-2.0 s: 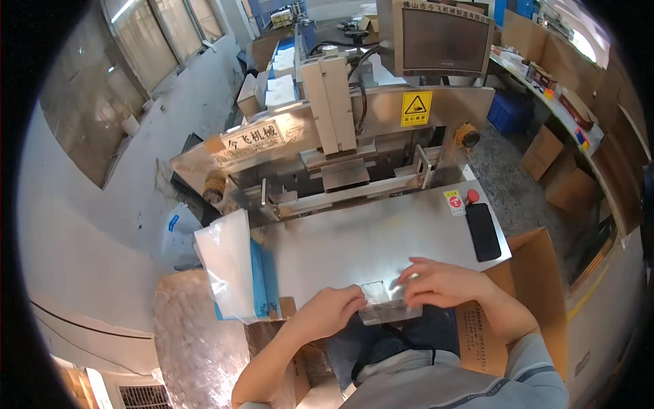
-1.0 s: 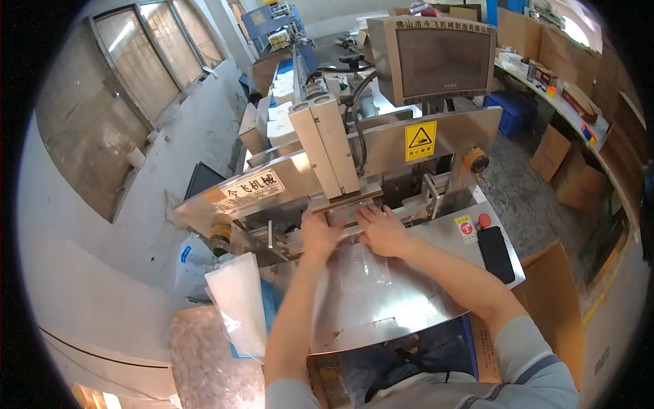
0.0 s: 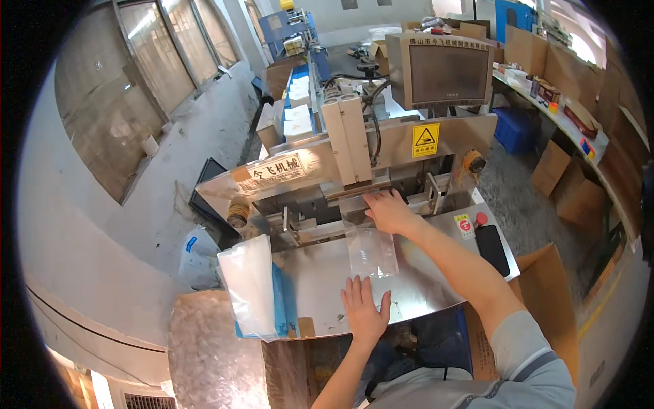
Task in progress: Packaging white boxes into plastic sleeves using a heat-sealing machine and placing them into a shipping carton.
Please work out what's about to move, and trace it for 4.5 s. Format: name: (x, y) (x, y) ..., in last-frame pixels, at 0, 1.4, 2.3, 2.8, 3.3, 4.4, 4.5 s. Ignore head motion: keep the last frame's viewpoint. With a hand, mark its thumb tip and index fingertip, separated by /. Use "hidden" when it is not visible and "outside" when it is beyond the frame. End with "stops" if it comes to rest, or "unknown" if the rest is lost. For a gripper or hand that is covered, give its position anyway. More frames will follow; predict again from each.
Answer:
white napkin pack with gold print: hidden (368, 239) (553, 302) (495, 346) hidden hidden hidden
clear plastic sleeve: hidden hidden hidden hidden hidden (336, 293) (403, 314)
left hand: (391, 295)/(371, 281) (357, 240)/(344, 241) (372, 223)/(373, 220) (322, 268)/(318, 265) (222, 345)/(212, 337) (345, 312)/(347, 305) (380, 322)/(383, 316)
right hand: (372, 215)/(371, 199) (384, 243)/(387, 232) (565, 305)/(565, 292) (501, 347)/(493, 355) (506, 375)/(503, 377) (438, 311)/(449, 265) (417, 311)/(423, 277)

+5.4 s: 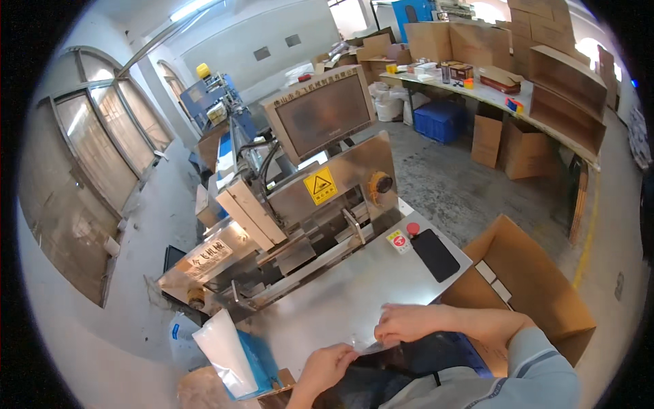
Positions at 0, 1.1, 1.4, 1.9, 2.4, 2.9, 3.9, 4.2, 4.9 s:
clear plastic sleeve: (368, 343) (315, 292) (316, 292) (322, 289) (320, 287) hidden hidden hidden hidden
left hand: (358, 355)/(357, 353) (298, 262)/(295, 257) (271, 262)/(266, 258) (358, 323)/(338, 315) (357, 324)/(335, 316) (333, 330)/(304, 325) (339, 347)/(320, 337) (339, 344)/(328, 338) (301, 325)/(303, 319)
right hand: (390, 347)/(389, 340) (314, 274)/(304, 257) (317, 275)/(307, 259) (319, 267)/(311, 254) (310, 262)/(305, 245) (309, 256)/(307, 240) (397, 313)/(395, 305) (387, 304)/(388, 300) (363, 242)/(369, 234)

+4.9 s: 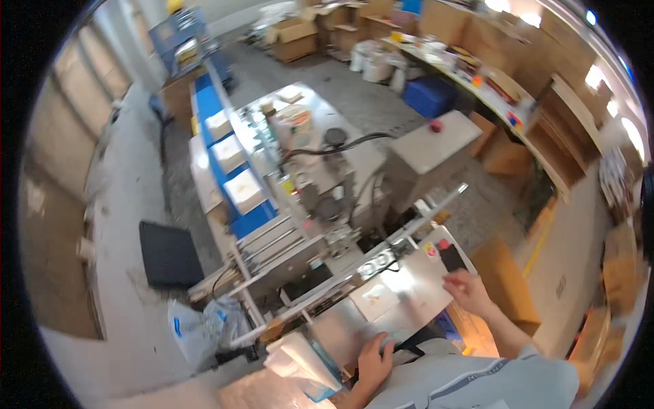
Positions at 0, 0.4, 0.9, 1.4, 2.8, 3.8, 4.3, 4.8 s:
white napkin pack with gold print: (374, 298) (374, 298) (372, 296) (381, 311) (392, 308) (399, 307) stops
loose stack of white napkins: (290, 229) (290, 229) (290, 229) (290, 229) (290, 229) (290, 229) (297, 216) (302, 230)
left hand: (395, 343)/(390, 336) (378, 329)/(374, 324) (369, 297)/(366, 306) (374, 315)/(368, 321) (391, 307)/(378, 302) (297, 273)/(302, 268) (309, 225)/(295, 227) (308, 232)/(303, 232)
right hand: (448, 287)/(449, 279) (449, 267)/(447, 261) (380, 300)/(386, 277) (463, 197)/(466, 187) (454, 195)/(456, 184) (433, 294)/(431, 290) (442, 284)/(441, 282) (437, 277)/(432, 276)

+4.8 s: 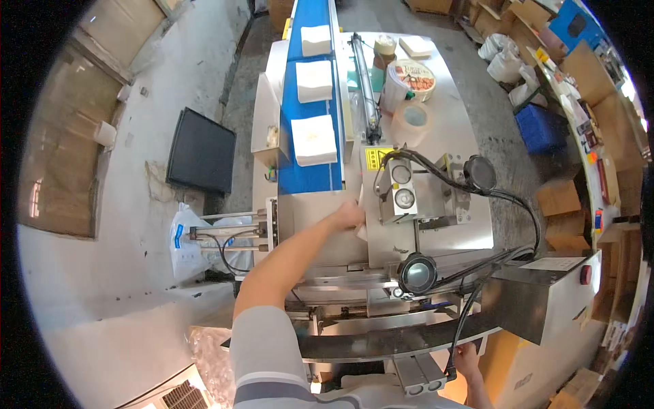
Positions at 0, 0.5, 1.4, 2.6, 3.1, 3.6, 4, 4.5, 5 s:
white napkin pack with gold print: (407, 354) (407, 354) (407, 354) (407, 354) (407, 354) (407, 354) (407, 354) (407, 354) (409, 367)
loose stack of white napkins: (363, 212) (323, 220) (477, 403) (500, 391) (538, 339) (514, 197) hidden hidden hidden
left hand: (369, 221)/(364, 214) (324, 226)/(317, 207) outside/(448, 376) (505, 370)/(485, 368) (456, 352)/(453, 348) (378, 374)/(372, 372) (355, 361)/(353, 357) (384, 328)/(386, 328) (399, 354)/(395, 344)
right hand: (457, 348)/(454, 344) (448, 352)/(449, 346) outside/(487, 377) (503, 381)/(495, 361) (539, 342)/(536, 331) (513, 194)/(503, 183) (501, 218)/(499, 212) (448, 363)/(450, 351) (417, 366)/(435, 342)

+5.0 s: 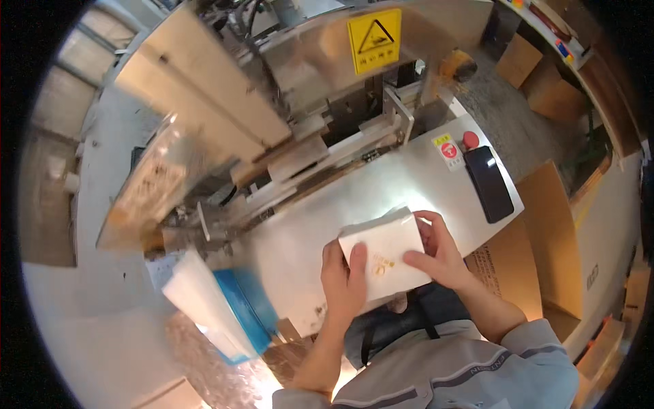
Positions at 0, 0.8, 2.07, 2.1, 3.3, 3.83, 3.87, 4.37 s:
white napkin pack with gold print: (384, 258) (413, 257) (402, 276) (402, 276) (522, 274) (530, 262) (526, 266) (492, 272)
left hand: (361, 247)/(355, 238) (296, 233)/(294, 230) (211, 329)/(188, 331) (210, 326)/(187, 328) (496, 281)/(463, 234) (441, 235)/(427, 209) (439, 235)/(425, 209) (444, 235)/(432, 210)
right hand: (407, 257)/(417, 208) (431, 244)/(439, 197) (494, 68)/(487, 44) (499, 101)/(493, 76) (503, 312)/(518, 245) (531, 274)/(540, 259) (526, 274)/(534, 262) (494, 276)/(500, 274)

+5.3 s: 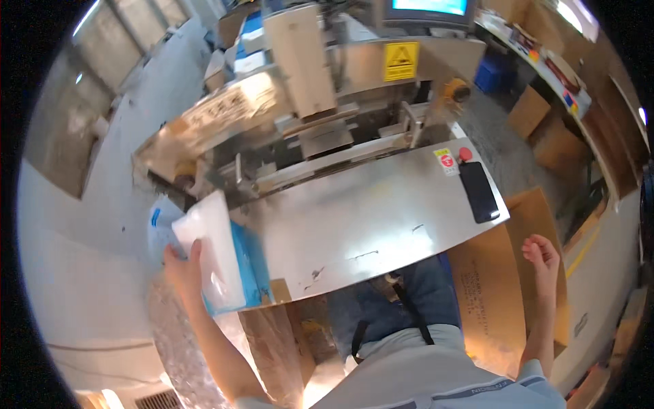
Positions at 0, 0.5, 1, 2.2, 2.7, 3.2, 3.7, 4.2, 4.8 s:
clear plastic sleeve: hidden (201, 231) (240, 206) (367, 246) (339, 185) stops
left hand: (200, 241)/(180, 241) (179, 244)/(178, 240) (238, 239)/(239, 226) (342, 235)/(338, 232) (322, 149)/(319, 150) (374, 234)/(347, 214) (377, 238)/(350, 222) (360, 242)/(324, 228) (349, 241)/(317, 228)
right hand: (538, 246)/(536, 238) (461, 238)/(458, 214) (416, 229)/(423, 185) (399, 228)/(397, 223) (363, 139)/(362, 137) (350, 166)/(345, 142) (345, 158)/(337, 138) (340, 146)/(333, 128) (395, 205)/(392, 183)

